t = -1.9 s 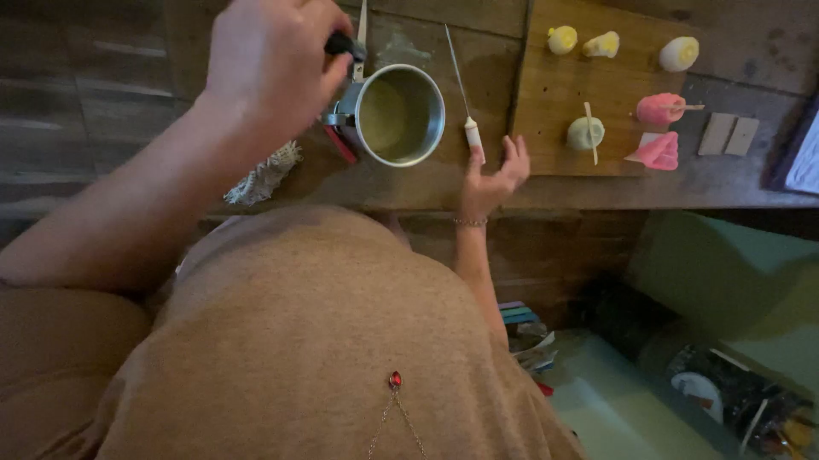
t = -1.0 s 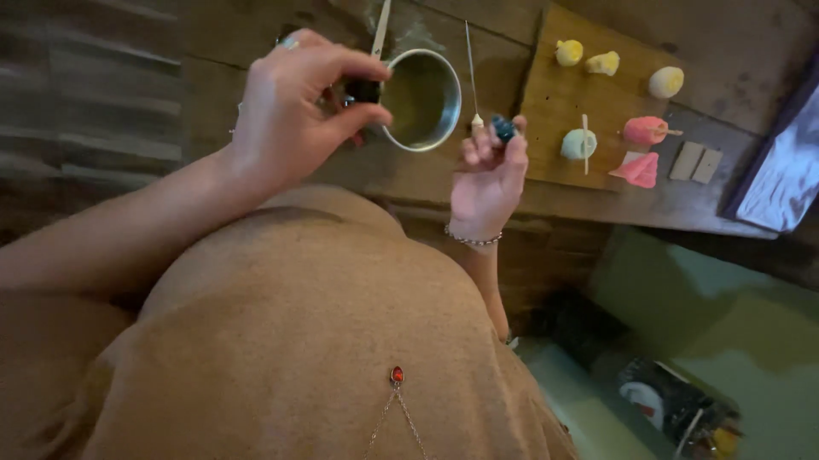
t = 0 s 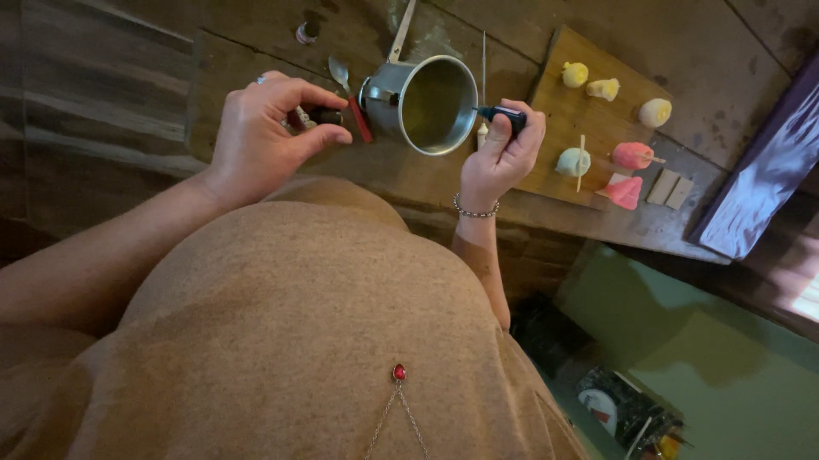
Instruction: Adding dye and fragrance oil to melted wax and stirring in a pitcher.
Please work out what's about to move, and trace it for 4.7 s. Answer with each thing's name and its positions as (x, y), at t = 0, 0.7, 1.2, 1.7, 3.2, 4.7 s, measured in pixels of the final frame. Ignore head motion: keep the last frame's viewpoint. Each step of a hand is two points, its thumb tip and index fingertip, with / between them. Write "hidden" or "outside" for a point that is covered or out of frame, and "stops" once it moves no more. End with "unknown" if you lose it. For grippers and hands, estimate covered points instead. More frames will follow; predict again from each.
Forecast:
dark dye dropper bottle: (505, 116) (500, 118) (484, 118) (482, 119) (490, 137) (498, 116)
right hand: (505, 111)/(506, 107) (500, 116)/(501, 109) (477, 112)/(481, 109) (475, 111)/(482, 109) (483, 129)/(489, 127) (492, 111)/(496, 107)

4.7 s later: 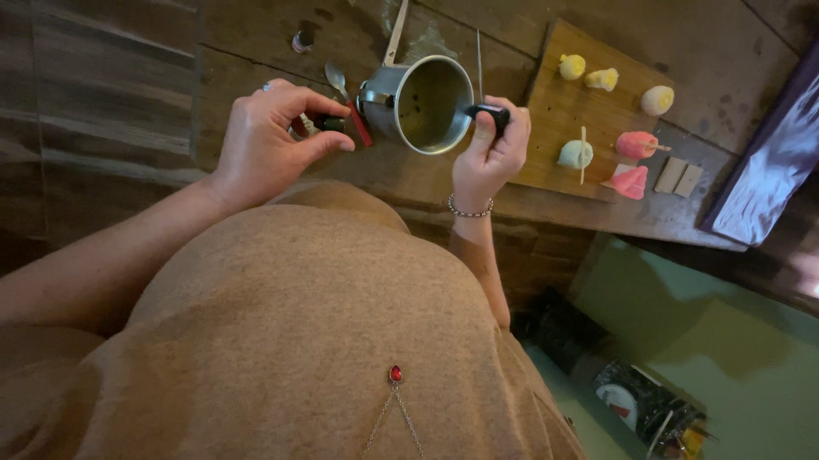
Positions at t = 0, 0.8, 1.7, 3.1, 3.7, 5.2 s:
dark dye dropper bottle: (490, 114) (472, 91) (472, 89) (482, 96) (486, 92) (470, 90)
black dye bottle cap: (330, 123) (330, 122) (331, 122) (337, 115) (389, 87) (381, 92)
left hand: (350, 146)/(343, 113) (351, 144)/(345, 113) (353, 146)/(345, 113) (356, 138)/(352, 107) (402, 106)/(407, 72) (391, 112)/(390, 78)
right hand: (484, 109)/(489, 105) (465, 83)/(470, 84) (464, 82)/(472, 83) (476, 89)/(483, 89) (492, 94)/(492, 88) (473, 90)/(477, 86)

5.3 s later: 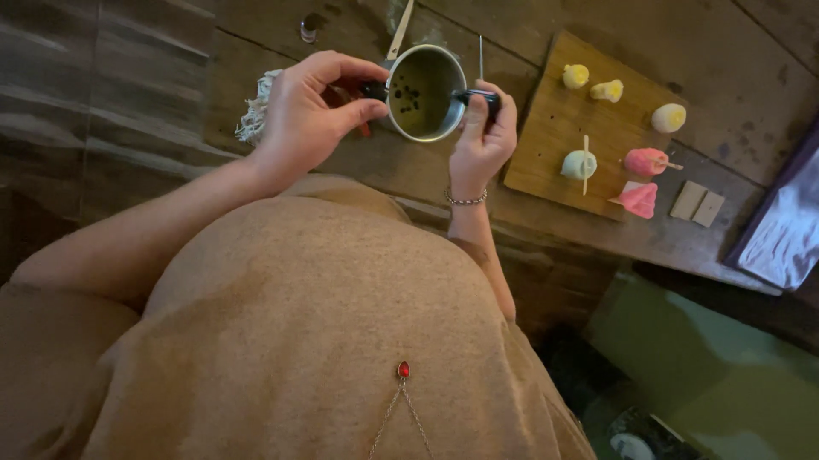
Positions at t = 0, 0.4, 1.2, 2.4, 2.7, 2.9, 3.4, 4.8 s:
dark dye dropper bottle: (479, 98) (423, 115) (369, 74) outside outside outside outside hidden
black dye bottle cap: (374, 91) (365, 84) (332, 47) outside outside outside outside hidden
clear fragrance bottle with pink label: (308, 31) (308, 31) (308, 31) (308, 31) (308, 31) (237, 28) (277, 68) (376, 93)
black fragrance bottle cap: (312, 22) (312, 22) (312, 22) (312, 22) (312, 22) (231, 18) (271, 51) (217, 34)
left hand: (382, 106)/(382, 76) (368, 96)/(374, 74) (349, 83)/(361, 18) outside (271, 69)/(255, 7) (274, 59)/(271, 30) (327, 103)/(321, 68) (291, 65)/(299, 51)
right hand: (477, 96)/(478, 88) (420, 130)/(425, 106) (351, 92)/(363, 64) (342, 102)/(358, 73) (343, 105)/(352, 87) (343, 109)/(347, 88) (320, 114)/(339, 74) (397, 115)/(404, 96)

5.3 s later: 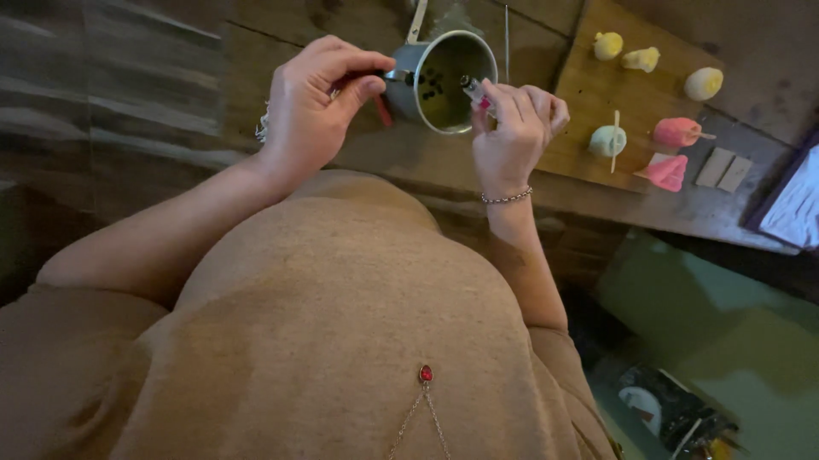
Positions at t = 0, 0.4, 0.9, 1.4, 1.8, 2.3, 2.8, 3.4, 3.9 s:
black fragrance bottle cap: (385, 75) (384, 76) (384, 77) (393, 76) (405, 73) (439, 61) (453, 56) (449, 49) (449, 48)
left hand: (381, 81)/(386, 62) (379, 83)/(384, 64) (381, 85)/(384, 64) (389, 84)/(397, 67) (407, 82)/(415, 61) (443, 73)/(447, 51) (455, 69)/(462, 45) (452, 61)/(456, 37) (452, 59)/(456, 37)

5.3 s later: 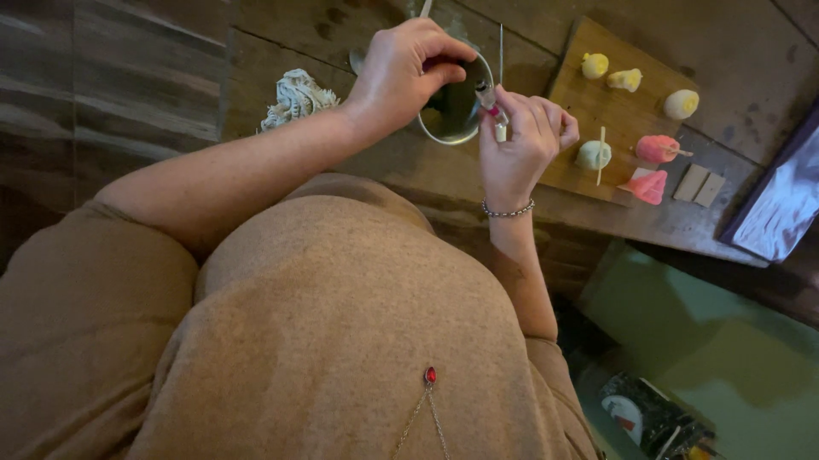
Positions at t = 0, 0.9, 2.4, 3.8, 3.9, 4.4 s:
clear fragrance bottle with pink label: (489, 102) (491, 106) (483, 89) (404, 13) (400, 6) (405, 14)
black fragrance bottle cap: (462, 64) (493, 88) (495, 83) (409, 3) outside (415, 6)
left hand: (459, 73)/(468, 53) (476, 91)/(487, 73) (455, 71)/(472, 31) (364, 97)/(367, 67) (365, 100)/(369, 66) (371, 103)/(373, 68)
right hand: (484, 108)/(496, 94) (483, 110)/(495, 97) (472, 94)/(493, 76) (380, 19)/outside (379, 10)/outside (383, 26)/outside

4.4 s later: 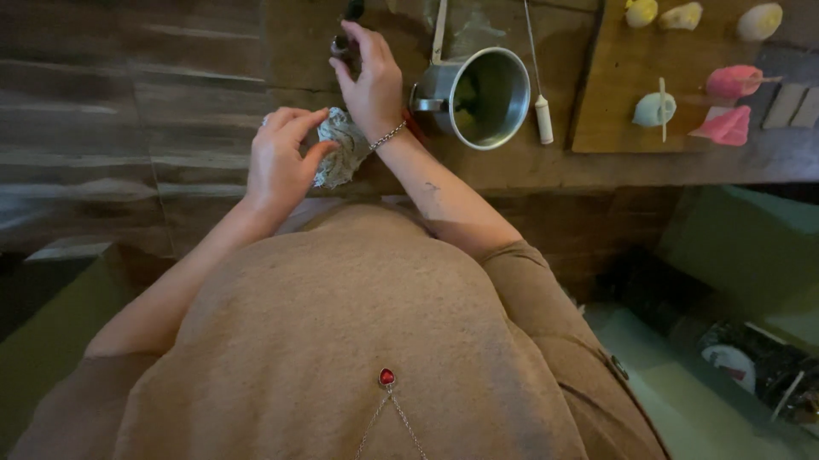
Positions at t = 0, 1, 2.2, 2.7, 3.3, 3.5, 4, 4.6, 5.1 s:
clear fragrance bottle with pink label: (340, 50) (262, 54) stops
black fragrance bottle cap: (340, 43) (255, 51) stops
red-handled spoon: (409, 121) (380, 110) (476, 168) (436, 94) (391, 123) (415, 99) (411, 96) (417, 71) (404, 109)
metal pitcher: (477, 97) (477, 97) (418, 101) (400, 107) (399, 92) stops
left hand: (333, 146)/(324, 113) (337, 146)/(335, 120) (364, 133)/(359, 113) (368, 153)/(348, 146) (375, 150)/(355, 142) (377, 153)/(356, 144) stops
right hand: (336, 60)/(348, 25) (400, 147)/(411, 137) (514, 217)/(516, 204) (447, 112)/(445, 108) (432, 149)/(432, 141) (453, 126)/(454, 117) (452, 125)/(454, 117) (464, 99)/(465, 94) (447, 137)/(450, 130)

